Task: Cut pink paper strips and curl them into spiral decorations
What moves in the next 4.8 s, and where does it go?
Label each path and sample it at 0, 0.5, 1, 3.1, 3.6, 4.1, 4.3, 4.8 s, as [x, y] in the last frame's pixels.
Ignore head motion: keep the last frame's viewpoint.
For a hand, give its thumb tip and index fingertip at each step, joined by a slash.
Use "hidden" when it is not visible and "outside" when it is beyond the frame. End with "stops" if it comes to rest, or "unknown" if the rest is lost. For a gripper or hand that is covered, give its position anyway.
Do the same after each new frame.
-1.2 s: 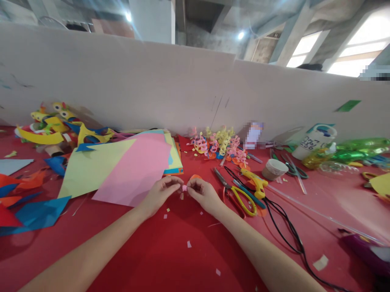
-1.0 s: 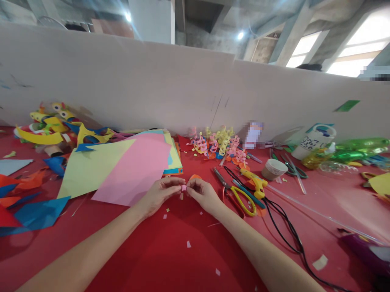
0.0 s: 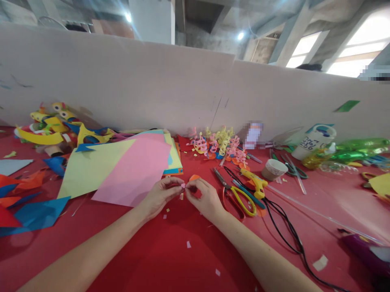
small pink paper coil: [183, 186] [184, 187] [183, 187] [199, 195] [187, 180] stops
yellow hot glue gun: [256, 182] [256, 182] [256, 182] [252, 175] [219, 170] [210, 180] stops
left hand: [183, 188]/[181, 183] [185, 189]/[183, 186] [185, 190]/[184, 184] [200, 196]/[202, 197] [190, 181]/[190, 180] [189, 179]/[190, 175] stops
right hand: [189, 190]/[186, 190] [189, 189]/[187, 190] [190, 189]/[187, 190] [246, 176]/[252, 183] [213, 182]/[211, 179] [207, 188]/[207, 187] [208, 188]/[209, 188] [208, 188]/[212, 191]

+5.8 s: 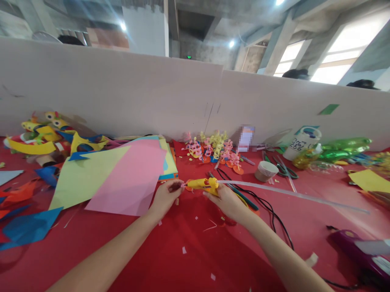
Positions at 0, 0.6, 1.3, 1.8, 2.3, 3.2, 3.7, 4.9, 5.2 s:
small pink paper coil: [183, 186] [183, 185] [183, 185] [192, 191] stops
yellow hot glue gun: [205, 185] [225, 171] [237, 177] [241, 179] stops
left hand: [186, 186]/[186, 185] [185, 185]/[185, 184] [186, 185]/[185, 184] [194, 194]/[193, 190] [193, 194]/[195, 190] [194, 194]/[193, 191] [195, 195]/[194, 187] [194, 195]/[192, 190] [195, 196]/[193, 192]
right hand: [204, 192]/[207, 192] [221, 177]/[221, 185] [240, 173]/[247, 183] [195, 197]/[197, 190] [197, 196]/[196, 192] [197, 195]/[195, 193] [197, 195]/[194, 190] [195, 194]/[197, 194] [195, 194]/[197, 195]

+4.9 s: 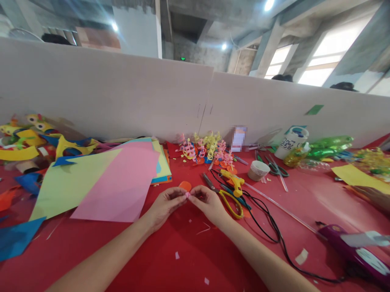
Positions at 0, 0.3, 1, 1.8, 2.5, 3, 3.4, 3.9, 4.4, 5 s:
small pink paper coil: [188, 195] [188, 195] [189, 196] [189, 197] [188, 196] [188, 195] [189, 197] [187, 195] [189, 198] [195, 176]
left hand: [187, 198]/[185, 193] [188, 199]/[187, 195] [189, 200]/[189, 197] [189, 200]/[189, 196] [187, 200]/[189, 194] [187, 198]/[187, 193] [187, 199]/[188, 196] [186, 199]/[185, 190] [186, 201]/[186, 193] [147, 194]/[142, 187]
right hand: [189, 197]/[190, 197] [189, 196]/[191, 198] [190, 199]/[192, 198] [192, 198]/[192, 198] [191, 199]/[189, 196] [191, 198]/[189, 196] [193, 197]/[190, 196] [192, 200]/[189, 193] [190, 202]/[186, 198] [195, 177]/[195, 175]

